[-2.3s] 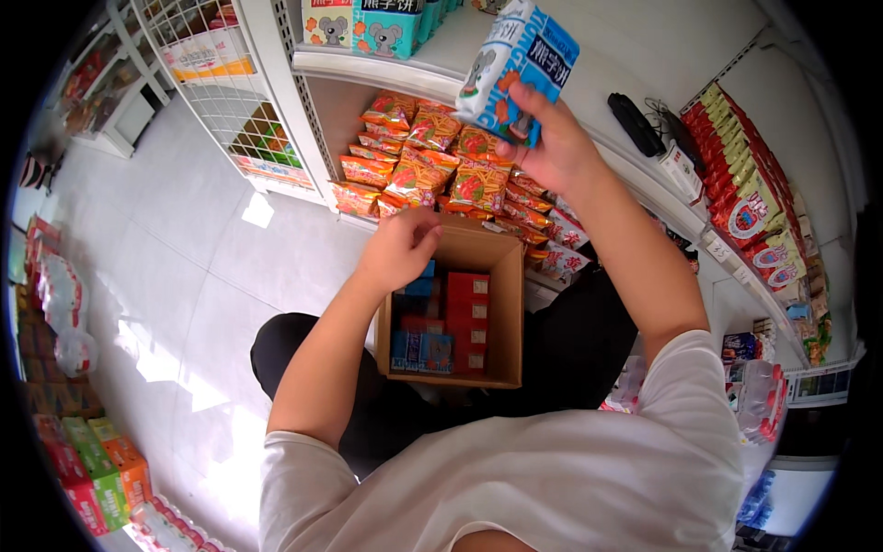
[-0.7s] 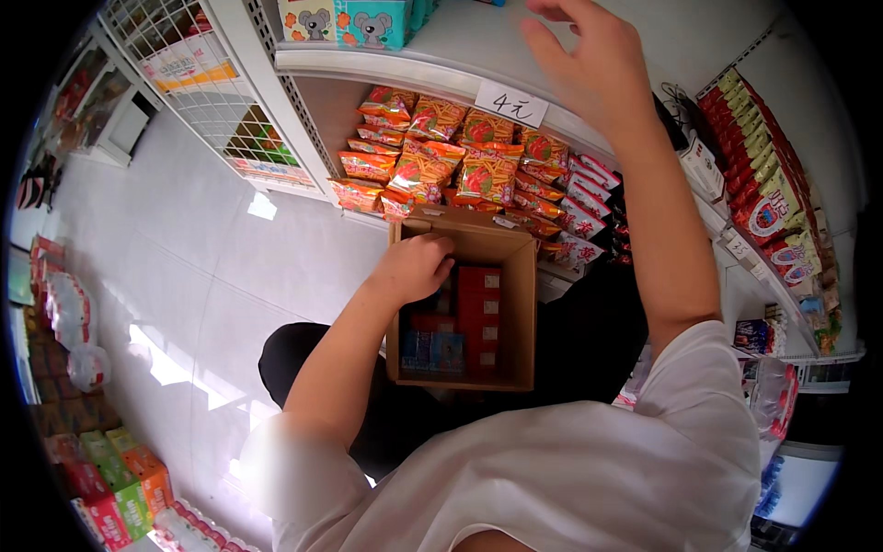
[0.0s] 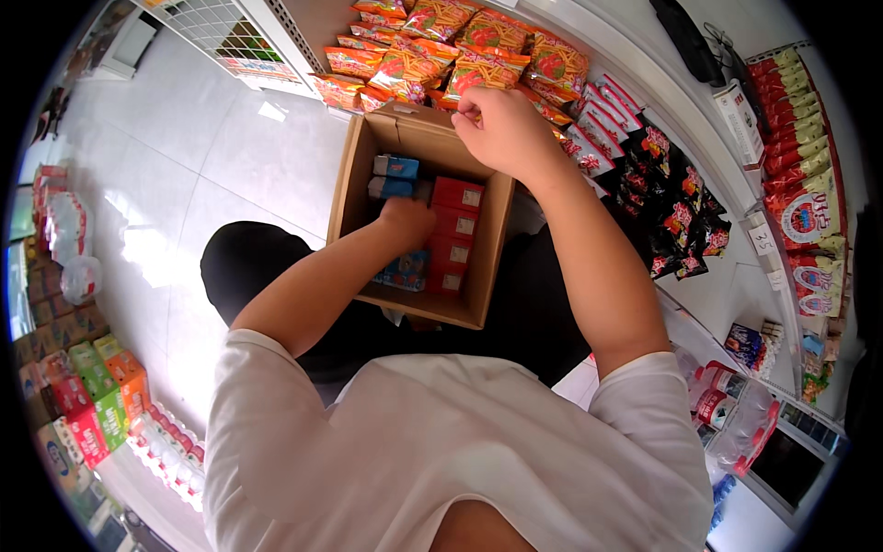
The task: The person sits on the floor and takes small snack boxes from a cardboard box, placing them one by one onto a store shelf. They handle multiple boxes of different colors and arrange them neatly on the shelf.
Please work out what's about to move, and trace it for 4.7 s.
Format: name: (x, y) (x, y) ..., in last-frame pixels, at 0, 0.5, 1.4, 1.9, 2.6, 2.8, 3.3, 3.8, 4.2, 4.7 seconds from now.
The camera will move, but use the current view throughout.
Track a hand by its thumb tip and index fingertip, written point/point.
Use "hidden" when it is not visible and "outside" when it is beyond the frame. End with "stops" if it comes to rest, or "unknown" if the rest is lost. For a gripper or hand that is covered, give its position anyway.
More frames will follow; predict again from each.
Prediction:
blue koala biscuit pack: (404, 272) (403, 275) (409, 193) (376, 115) hidden outside outside outside hidden hidden
left hand: (413, 251)/(414, 226) (412, 279)/(431, 259) (380, 118)/(388, 104) (321, 85)/(317, 65) (240, 65)/(280, 51) (272, 66)/(293, 63) (300, 75)/(311, 75) (321, 83)/(329, 83) (351, 118)/(352, 115) (402, 196)/(401, 186)
right hand: (458, 120)/(468, 117) (463, 169)/(472, 149) (426, 184)/(425, 169) (344, 149)/(343, 116) unknown

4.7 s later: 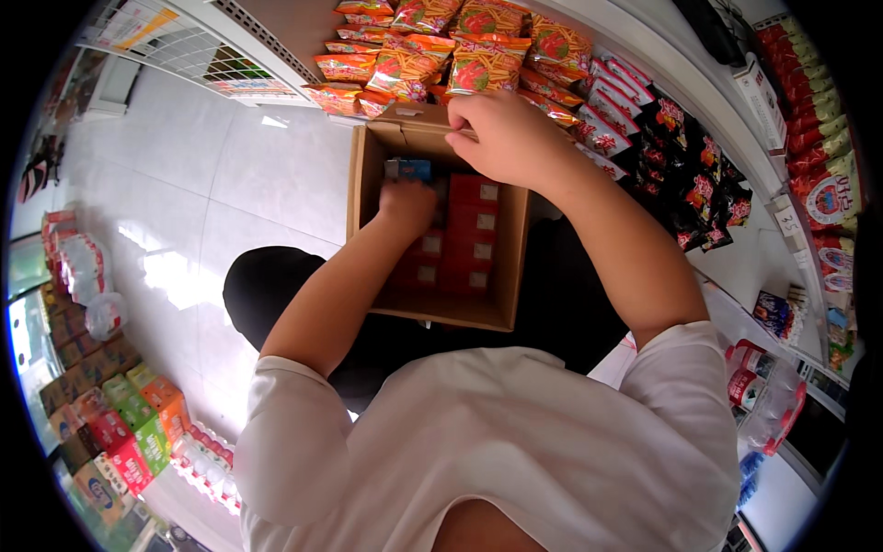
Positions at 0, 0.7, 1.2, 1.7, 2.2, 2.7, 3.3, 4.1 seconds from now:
blue koala biscuit pack: (413, 197) (430, 195) (412, 160) (400, 167) (380, 151) (378, 167) (276, 88) outside
left hand: (420, 211)/(418, 200) (428, 221)/(426, 193) (354, 105)/(374, 102) (349, 128)/(356, 129) (352, 156)/(352, 143) (349, 163)/(343, 155) (193, 153)/(258, 124) (303, 131)/(310, 137)
right hand: (455, 138)/(471, 130) (500, 177)/(506, 150) (449, 167)/(430, 161) (376, 163)/(374, 161) (366, 144)/(362, 157) (362, 156)/(365, 171) (202, 173)/(250, 77) outside

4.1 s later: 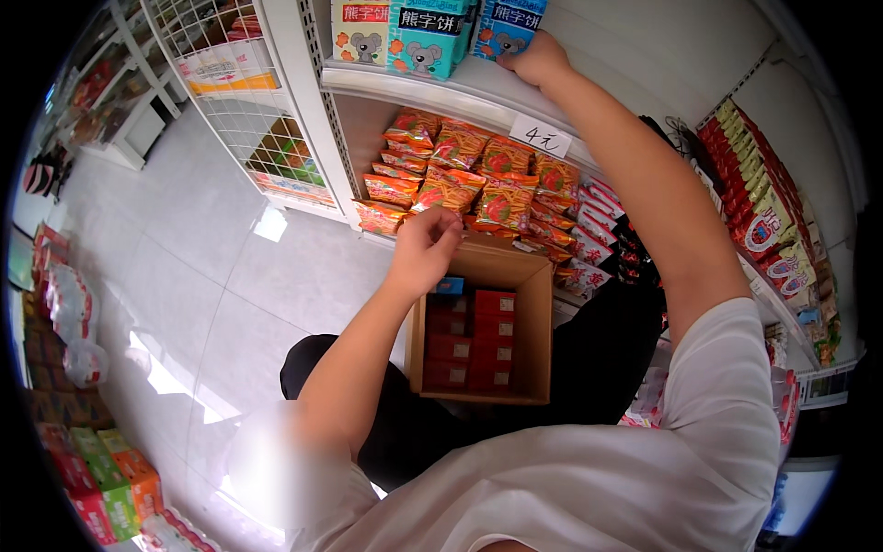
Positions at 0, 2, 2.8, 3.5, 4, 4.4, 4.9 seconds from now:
blue koala biscuit pack: (506, 26) hidden (515, 74) (515, 74) (515, 74) hidden hidden
blue koala biscuit pack: (447, 286) (514, 311) (481, 279) (540, 89) (527, 45) (516, 40) hidden
left hand: (458, 224)/(458, 230) (514, 305)/(509, 281) (452, 234)/(456, 246) (411, 207)/(450, 225) (430, 214)/(455, 234) (462, 217)/(478, 236) (487, 257)/(487, 262)
right hand: (494, 61)/(517, 48) (550, 311)/(530, 272) (494, 277)/(477, 268) (552, 114)/(532, 91) (513, 72)/(539, 45) (500, 70)/(518, 46) (672, 209)/(653, 202)

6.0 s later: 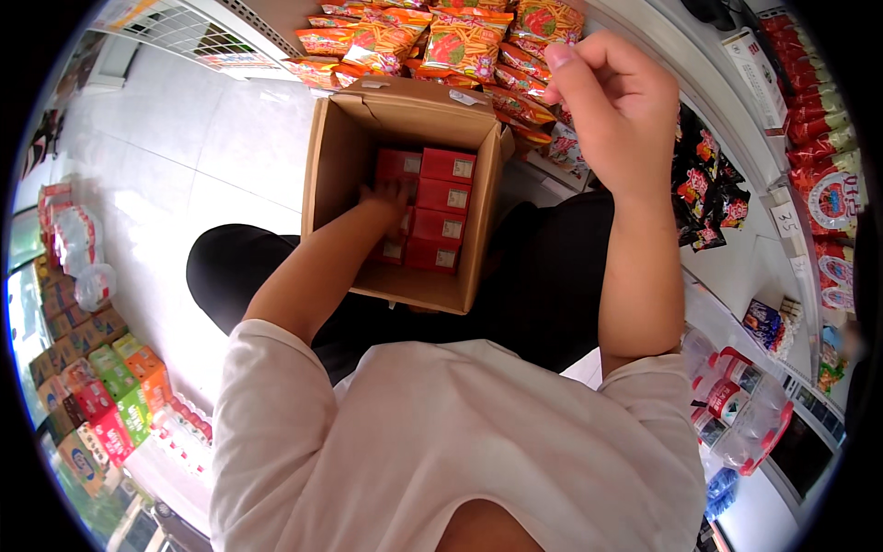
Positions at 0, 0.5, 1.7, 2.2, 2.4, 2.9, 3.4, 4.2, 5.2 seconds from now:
red choco pie box: (393, 221) (389, 223) (307, 152) hidden hidden hidden hidden hidden hidden
left hand: (398, 240)/(401, 187) (395, 231)/(394, 196) (171, 203)/(161, 128) unknown
right hand: (553, 54)/(561, 82) (496, 85)/(510, 104) (298, 223)/(275, 90) unknown

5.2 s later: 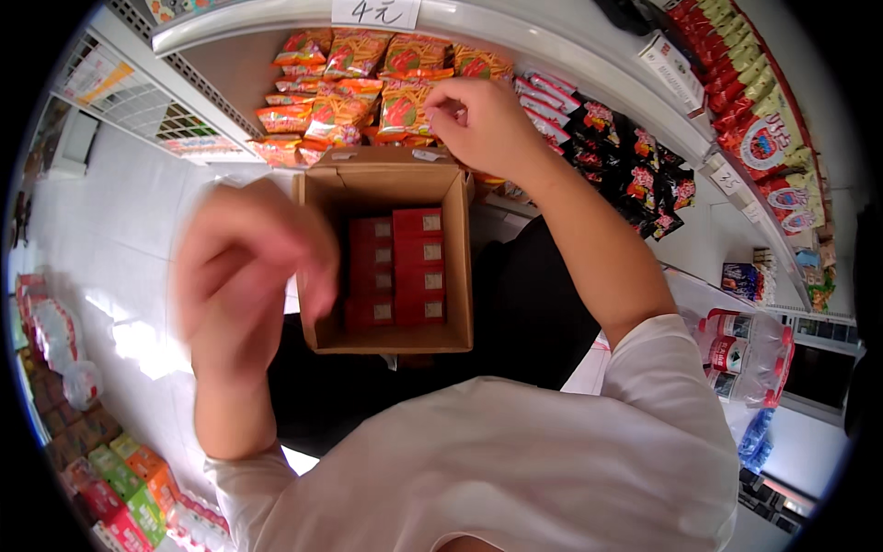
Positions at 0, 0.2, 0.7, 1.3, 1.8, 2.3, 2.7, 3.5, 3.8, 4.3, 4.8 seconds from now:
red choco pie box: (370, 312) (370, 312) (378, 307) (377, 272) (341, 193) (343, 184) outside outside outside outside hidden
left hand: (283, 288)/(288, 252) (391, 281)/(390, 274) (384, 336)/(383, 311) (383, 289)/(382, 258) (313, 182)/(309, 133) (290, 186)/(280, 128) (253, 207)/(231, 134) (303, 200)/(309, 171) (319, 200)/(328, 172) (336, 209)/(344, 189) (394, 272)/(393, 254)
right hand: (424, 113)/(424, 106) (417, 138)/(420, 136) (414, 208)/(414, 197) (420, 219)/(408, 195) (381, 189)/(354, 134) (357, 206)/(319, 136) unknown

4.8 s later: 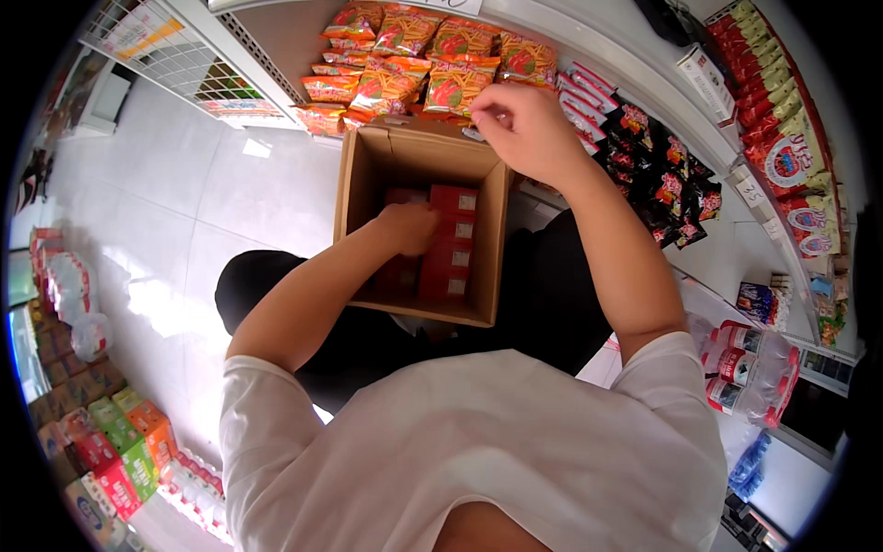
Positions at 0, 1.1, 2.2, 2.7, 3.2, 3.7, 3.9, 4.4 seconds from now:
red choco pie box: (454, 200) (437, 200) (423, 173) (435, 143) (446, 104) outside outside outside
left hand: (429, 237)/(430, 220) (450, 221)/(436, 187) (455, 168)/(419, 160) (401, 145)/(396, 91) (320, 147)/(250, 65) (322, 143)/(327, 117) (321, 145)/(328, 128) (340, 141)/(345, 129)
right hand: (479, 111)/(476, 104) (488, 167)/(484, 148) (490, 191)/(464, 134) (463, 145)/(449, 80) (441, 87)/outside outside outside outside

